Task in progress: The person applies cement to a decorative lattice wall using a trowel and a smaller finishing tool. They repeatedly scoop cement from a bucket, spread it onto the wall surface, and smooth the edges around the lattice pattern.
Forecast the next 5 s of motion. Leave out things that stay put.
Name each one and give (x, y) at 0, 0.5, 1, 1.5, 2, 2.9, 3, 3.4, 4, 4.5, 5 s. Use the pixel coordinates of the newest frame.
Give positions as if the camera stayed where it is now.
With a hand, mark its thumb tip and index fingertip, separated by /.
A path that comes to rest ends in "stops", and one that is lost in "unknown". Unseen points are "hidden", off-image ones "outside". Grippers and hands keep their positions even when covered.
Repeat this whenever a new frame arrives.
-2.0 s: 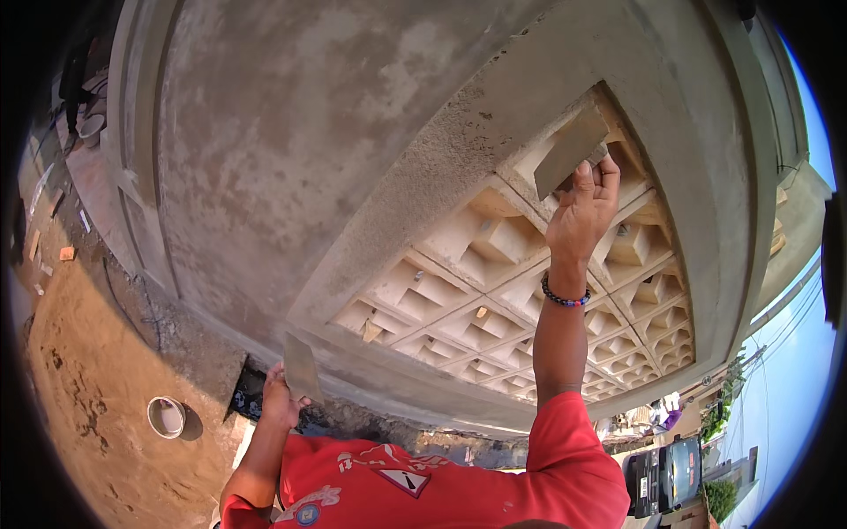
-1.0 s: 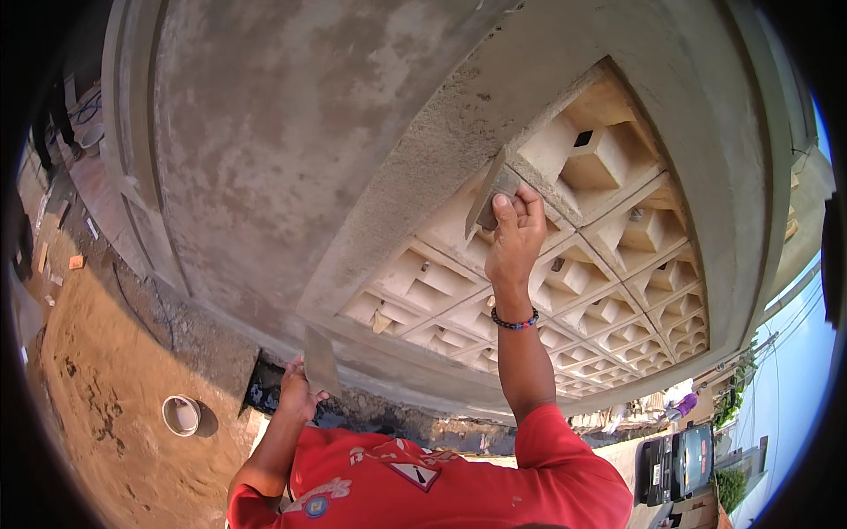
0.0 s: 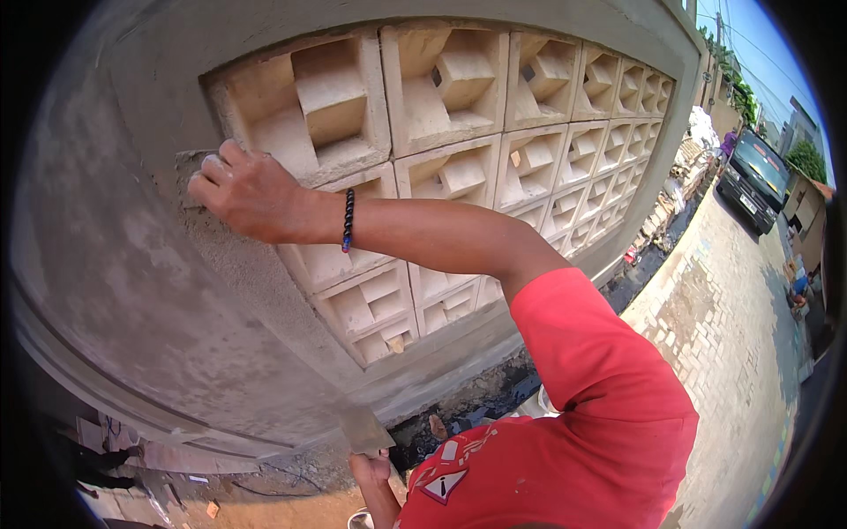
small finishing trowel with block handle: (197, 185) (357, 306) (442, 315) (455, 324) (455, 332) (465, 330) (453, 316) (327, 171) (268, 104) (306, 165) (256, 231)
large rectangular plastering trowel: (365, 428) (377, 415) (392, 398) (398, 400) (399, 401) (412, 406) (416, 408) (389, 414) (380, 431) (385, 413) (386, 408)
left hand: (354, 440)/(358, 429) (364, 419)/(372, 411) (377, 399)/(386, 394) (382, 401)/(392, 396) (383, 403)/(393, 398) (392, 411)/(402, 405) (400, 413)/(408, 405) (378, 425)/(376, 418) (369, 443)/(369, 435) (372, 427)/(373, 417) (376, 421)/(376, 415)
right hand: (227, 196)/(219, 190) (369, 315)/(362, 291) (451, 322)/(452, 302) (463, 330)/(465, 310) (460, 337)/(463, 318) (472, 333)/(471, 316) (466, 321)/(463, 301) (341, 172)/(339, 149) (276, 99)/(278, 84) (314, 170)/(318, 138) (284, 231)/(254, 226)

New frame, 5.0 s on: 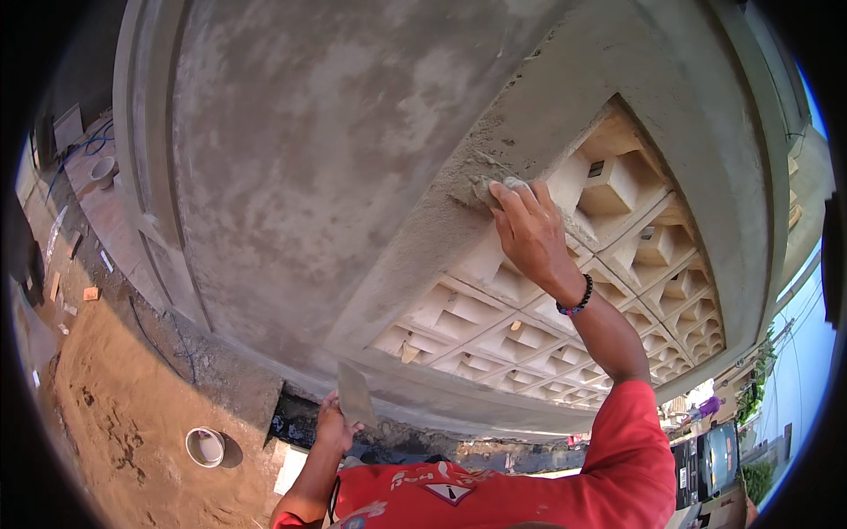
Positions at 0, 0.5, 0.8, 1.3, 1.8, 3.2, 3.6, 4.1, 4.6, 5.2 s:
small finishing trowel with block handle: (486, 188) (531, 103) (620, 38) (631, 45) (707, 154) (701, 193) (719, 257) (732, 305) (728, 299) (731, 280)
large rectangular plastering trowel: (356, 394) (343, 391) (339, 397) (338, 394) (336, 393) (352, 378) (349, 384) (401, 392) (404, 398) (425, 398)
left hand: (339, 397)/(340, 391) (328, 393)/(328, 387) (325, 398)/(330, 392) (324, 398)/(331, 390) (317, 394)/(323, 385) (335, 372)/(347, 371) (333, 376)/(347, 375) (391, 388)/(398, 389) (390, 423)/(385, 413) (412, 394)/(423, 392)
right hand: (501, 212)/(496, 186) (565, 120)/(569, 95) (639, 56)/(649, 36) (647, 65)/(657, 46) (711, 158)/(722, 156) (703, 207)/(714, 204) (723, 258)/(727, 263) (734, 307)/(737, 308) (732, 300)/(734, 302) (732, 287)/(739, 283)

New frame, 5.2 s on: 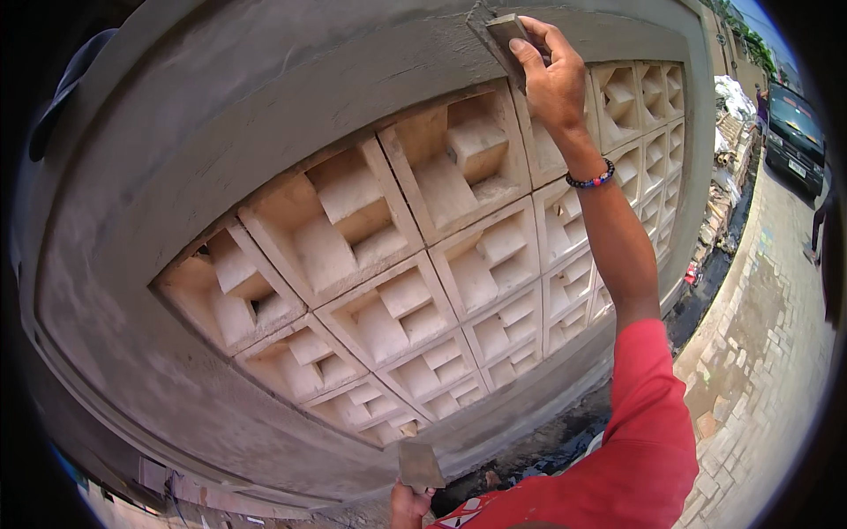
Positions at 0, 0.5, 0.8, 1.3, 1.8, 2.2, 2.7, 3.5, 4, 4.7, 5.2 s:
small finishing trowel with block handle: (503, 40) outside (583, 2) (573, 7) (556, 15) (522, 41) (537, 38) (490, 44) (493, 48) (159, 287) (156, 244)
large rectangular plastering trowel: (420, 464) (428, 461) (437, 464) (438, 457) (445, 457) (438, 462) (427, 458) (415, 465) (413, 466) (390, 481) (380, 482)
left hand: (404, 470)/(413, 462) (414, 466)/(423, 458) (422, 468)/(431, 459) (425, 461)/(433, 452) (427, 464)/(438, 455) (419, 468)/(430, 460) (411, 462)/(421, 454) (402, 471)/(410, 462) (397, 473)/(407, 464) (380, 490)/(384, 481) (369, 490)/(375, 483)
right hand: (516, 43)/(519, 23) outside outside outside outside (523, 35)/(530, 20) (541, 28)/(547, 13) (495, 34)/(507, 17) (497, 41)/(513, 29) (173, 289)/(162, 265) (159, 252)/(156, 229)

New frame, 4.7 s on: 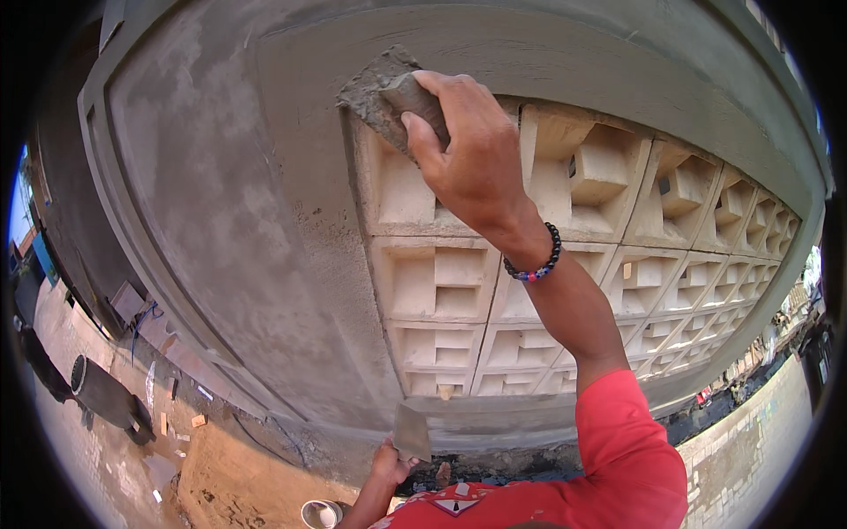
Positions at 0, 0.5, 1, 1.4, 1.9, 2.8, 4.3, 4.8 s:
small finishing trowel with block handle: (396, 103) (402, 61) (512, 42) (317, 203) (324, 218) (301, 130) (396, 418) (419, 448)
large rectangular plastering trowel: (412, 432) (399, 429) (383, 434) (380, 443) (386, 436) (383, 437) (338, 478) (355, 481)
left hand: (396, 436)/(406, 430) (383, 432)/(393, 427) (371, 439)/(375, 432) (367, 448)/(369, 440) (366, 436)/(378, 432) (367, 438)/(377, 432) (330, 487)/(334, 475) (343, 493)/(346, 477)
right hand: (417, 117)/(426, 83) (399, 71)/(418, 47) (512, 35)/(538, 21) (341, 211)/(324, 197) (343, 232)/(331, 218) (326, 131)/(330, 104) (390, 408)/(383, 403) (418, 440)/(400, 442)

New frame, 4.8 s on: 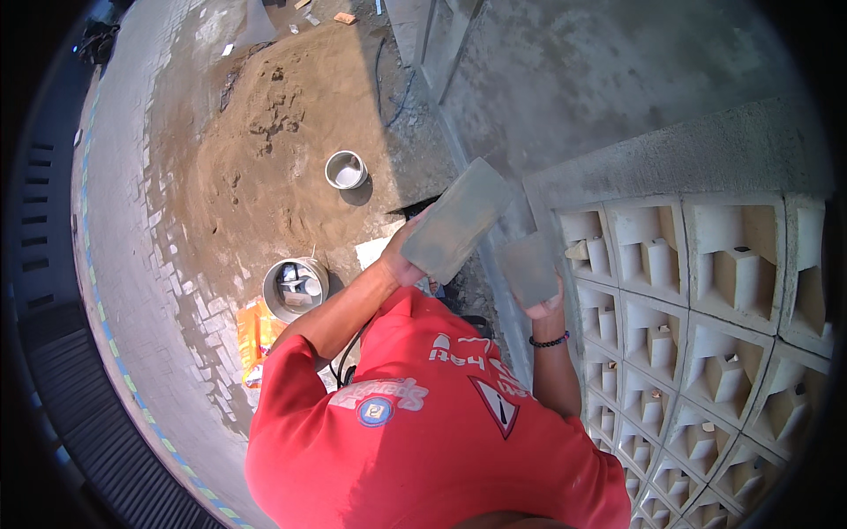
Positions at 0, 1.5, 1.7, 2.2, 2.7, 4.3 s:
small finishing trowel with block handle: (529, 268) (791, 248) hidden (716, 215) (595, 266) (505, 347)
large rectangular plastering trowel: (458, 220) (464, 198) (447, 197) (471, 188) (483, 205) (508, 203)
left hand: (435, 216)/(454, 205) (436, 198)/(459, 197) (418, 201)/(439, 195) (447, 186)/(468, 185) (463, 196)/(478, 199) (491, 196)/(498, 193)
right hand: (540, 265)/(525, 243) (787, 266)/(802, 256) unknown

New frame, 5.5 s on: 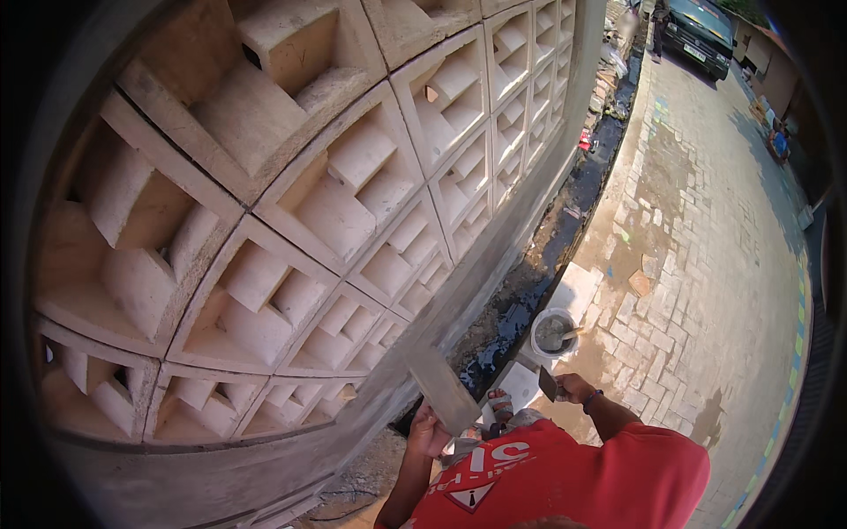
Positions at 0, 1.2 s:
small finishing trowel with block handle: (548, 384) (462, 370)
large rectangular plastering trowel: (442, 389) (418, 388)
left hand: (436, 413)/(442, 389) (412, 407)/(428, 382)
right hand: (555, 380)/(549, 381) (469, 372)/(465, 381)

